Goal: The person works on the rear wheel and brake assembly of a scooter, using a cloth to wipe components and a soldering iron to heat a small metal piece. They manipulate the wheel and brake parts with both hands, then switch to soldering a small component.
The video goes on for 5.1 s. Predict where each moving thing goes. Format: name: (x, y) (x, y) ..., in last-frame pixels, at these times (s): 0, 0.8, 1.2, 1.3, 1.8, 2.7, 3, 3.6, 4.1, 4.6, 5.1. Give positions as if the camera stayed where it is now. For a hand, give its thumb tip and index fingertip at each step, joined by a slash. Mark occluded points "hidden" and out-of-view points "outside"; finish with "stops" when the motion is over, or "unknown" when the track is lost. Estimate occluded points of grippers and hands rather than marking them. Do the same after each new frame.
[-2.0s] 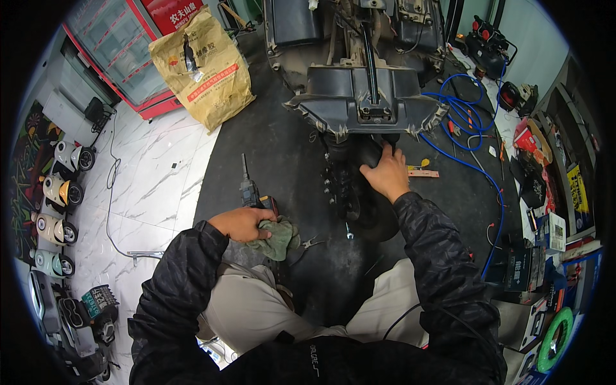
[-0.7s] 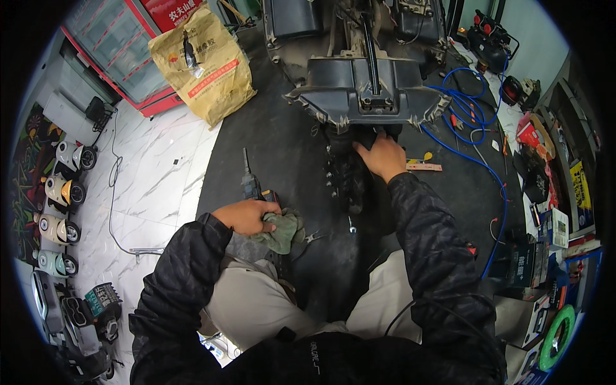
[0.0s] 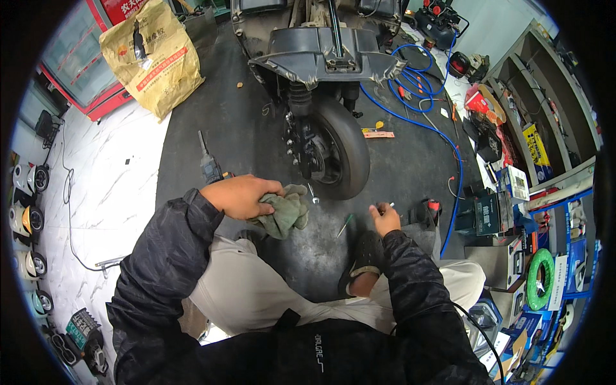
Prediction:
green cloth rag: (285, 212) (241, 229) (240, 215) (244, 212) stops
left hand: (271, 213)/(279, 197) (232, 228)/(235, 211) (233, 215)/(235, 200) (238, 212)/(240, 199) (244, 207)/(247, 193) stops
right hand: (372, 207)/(379, 206) (362, 127)/(366, 111) (344, 123)/(350, 105) (343, 123)/(349, 106) (341, 119)/(343, 109) (333, 117)/(343, 120) stops

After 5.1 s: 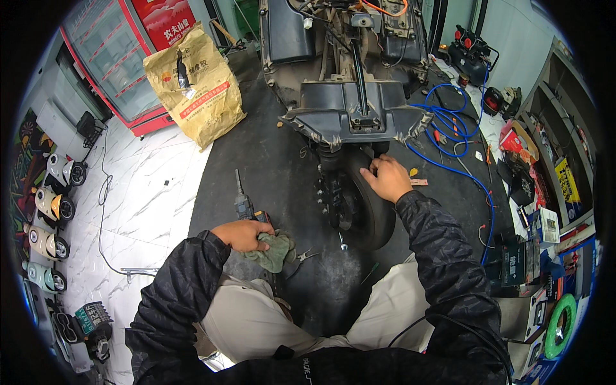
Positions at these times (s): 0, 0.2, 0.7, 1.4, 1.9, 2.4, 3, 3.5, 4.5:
right hand: (365, 171)/(376, 175) (365, 171)/(376, 175) (366, 171)/(377, 171) (361, 173)/(368, 156) stops

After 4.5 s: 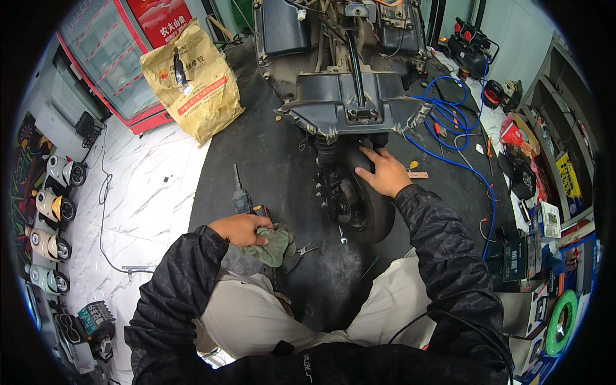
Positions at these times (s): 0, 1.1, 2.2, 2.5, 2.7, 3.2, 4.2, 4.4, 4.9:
green cloth rag: (272, 244) (272, 245) (298, 247) (283, 243) (294, 255) (337, 281) (408, 186) (403, 182) (399, 191)
black scooter wheel with brake and fork: (364, 194) (363, 194) (349, 185) (345, 192) (345, 192) (345, 192) (345, 192) (348, 191) (350, 192)
left hand: (268, 244)/(271, 232) (267, 243)/(271, 231) (288, 245)/(296, 231) (277, 242)/(282, 227) (287, 254)/(291, 236) (337, 277)/(333, 259) (302, 178)/(299, 169) (315, 173)/(311, 167) (319, 170)/(315, 175)
right hand: (360, 171)/(364, 148) (357, 174)/(362, 146) (357, 259)/(363, 260) (381, 237)/(389, 233) (376, 255)/(383, 234) (334, 299)/(329, 274) (411, 202)/(419, 174) (409, 187)/(412, 164) (389, 171)/(395, 170)

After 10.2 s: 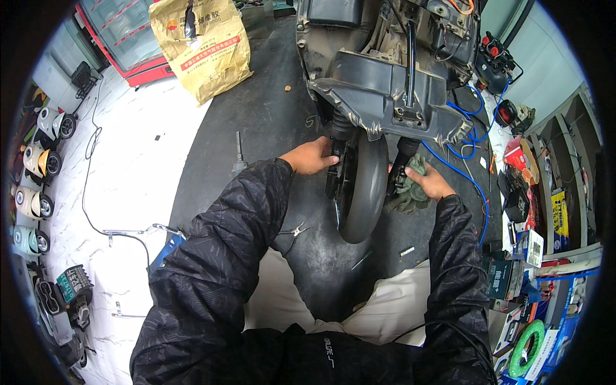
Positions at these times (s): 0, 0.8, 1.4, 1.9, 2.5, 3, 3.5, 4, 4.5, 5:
left hand: (337, 160)/(328, 147) (337, 160)/(331, 143) (335, 156)/(328, 139) (336, 156)/(329, 145) (339, 160)/(327, 162) (336, 164)/(324, 158) (343, 183)/(323, 161) stops
right hand: (407, 169)/(411, 168) (405, 168)/(419, 151) (388, 172)/(411, 151) (390, 177)/(410, 157) (399, 176)/(417, 160) (402, 175)/(413, 162) stops

